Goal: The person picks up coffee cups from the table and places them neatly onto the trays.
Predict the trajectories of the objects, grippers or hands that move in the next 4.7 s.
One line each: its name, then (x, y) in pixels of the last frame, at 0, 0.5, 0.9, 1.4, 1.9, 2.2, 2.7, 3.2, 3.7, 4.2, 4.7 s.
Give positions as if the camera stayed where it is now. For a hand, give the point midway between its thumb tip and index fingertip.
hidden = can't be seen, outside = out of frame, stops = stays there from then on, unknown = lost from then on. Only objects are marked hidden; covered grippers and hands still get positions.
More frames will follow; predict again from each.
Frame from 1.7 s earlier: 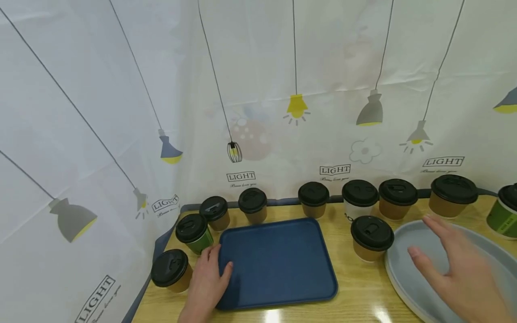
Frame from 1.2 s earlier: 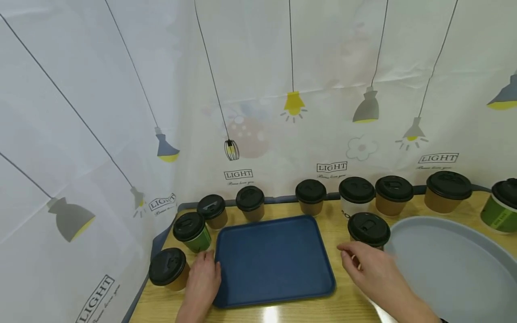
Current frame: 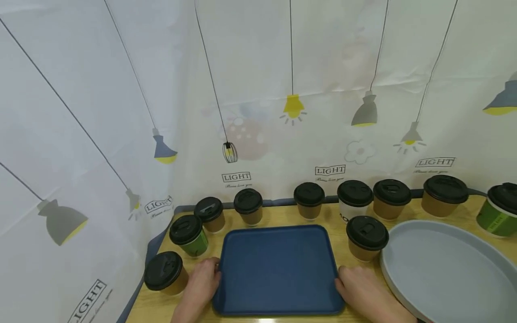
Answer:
brown paper cup with black lid: (309, 199) (309, 199) (309, 199) (309, 199) (309, 199) (309, 199) (309, 199) (312, 195) (312, 200) (312, 216) (312, 225)
right hand: (337, 278) (339, 281) (340, 281) (335, 265) (309, 206) (311, 194) (311, 191) (311, 190) (313, 193) (312, 208) (311, 216)

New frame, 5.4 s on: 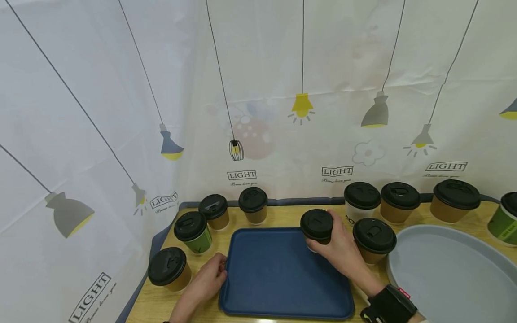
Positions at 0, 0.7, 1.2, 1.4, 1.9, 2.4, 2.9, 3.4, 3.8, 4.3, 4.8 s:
left hand: (230, 261) (230, 260) (231, 260) (231, 261) (231, 260) (241, 229) (251, 203) (251, 196) (252, 195) (255, 195) (257, 189)
right hand: (317, 220) (323, 225) (332, 258) (340, 269) (346, 280) stops

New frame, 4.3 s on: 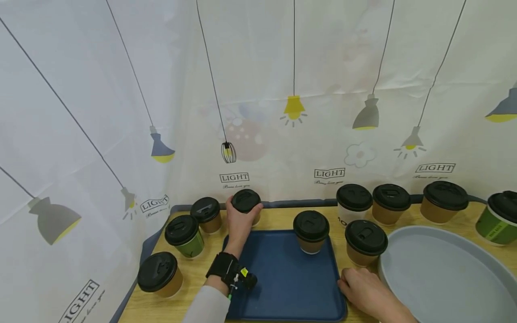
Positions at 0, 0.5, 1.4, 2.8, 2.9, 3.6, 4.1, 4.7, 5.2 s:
brown paper cup with black lid: (246, 206) (250, 200) (269, 223) (277, 232) stops
left hand: (248, 197) (250, 192) (269, 211) (278, 222) (277, 222) (263, 212) (236, 221) (189, 232) (157, 252)

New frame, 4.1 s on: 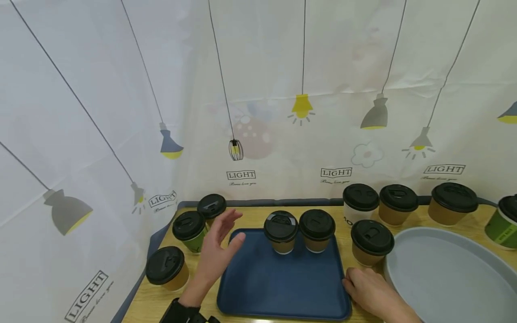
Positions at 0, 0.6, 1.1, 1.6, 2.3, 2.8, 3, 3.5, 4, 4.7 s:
brown paper cup with black lid: (167, 268) (167, 268) (167, 268) (168, 268) (171, 266) (165, 265) (166, 262) (209, 246) (237, 229) (244, 232)
left hand: (243, 218) (196, 228) (165, 247) (170, 252) (175, 251) (170, 252) (173, 248) (216, 234) (240, 218) (249, 222)

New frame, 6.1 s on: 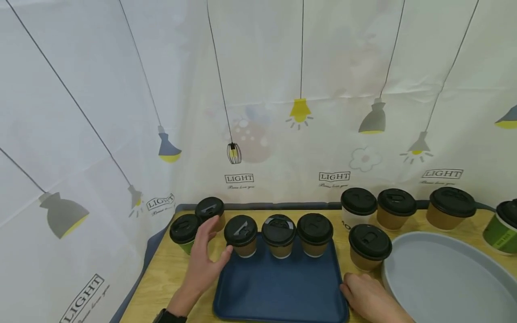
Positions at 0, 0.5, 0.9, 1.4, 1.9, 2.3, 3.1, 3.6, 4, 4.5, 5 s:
green paper cup with black lid: (186, 233) (186, 233) (186, 233) (189, 234) (189, 234) (188, 233) (171, 227) (186, 218) (239, 229) (306, 262) (315, 273)
left hand: (227, 227) (192, 228) (183, 226) (189, 223) (187, 224) (191, 224) (175, 218) (190, 211) (242, 220) (306, 247) (316, 258)

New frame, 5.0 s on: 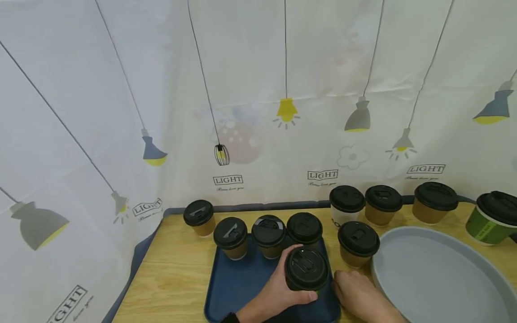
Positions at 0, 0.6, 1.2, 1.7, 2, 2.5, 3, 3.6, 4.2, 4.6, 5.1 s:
brown paper cup with black lid: (200, 217) (200, 217) (200, 217) (200, 217) (200, 217) (198, 218) (199, 217) (199, 218) (186, 206) (188, 205) (200, 210)
left hand: (306, 258) (291, 255) (219, 236) (193, 204) (198, 202) (199, 206) (202, 205) (202, 205) (191, 197) (194, 196) (205, 202)

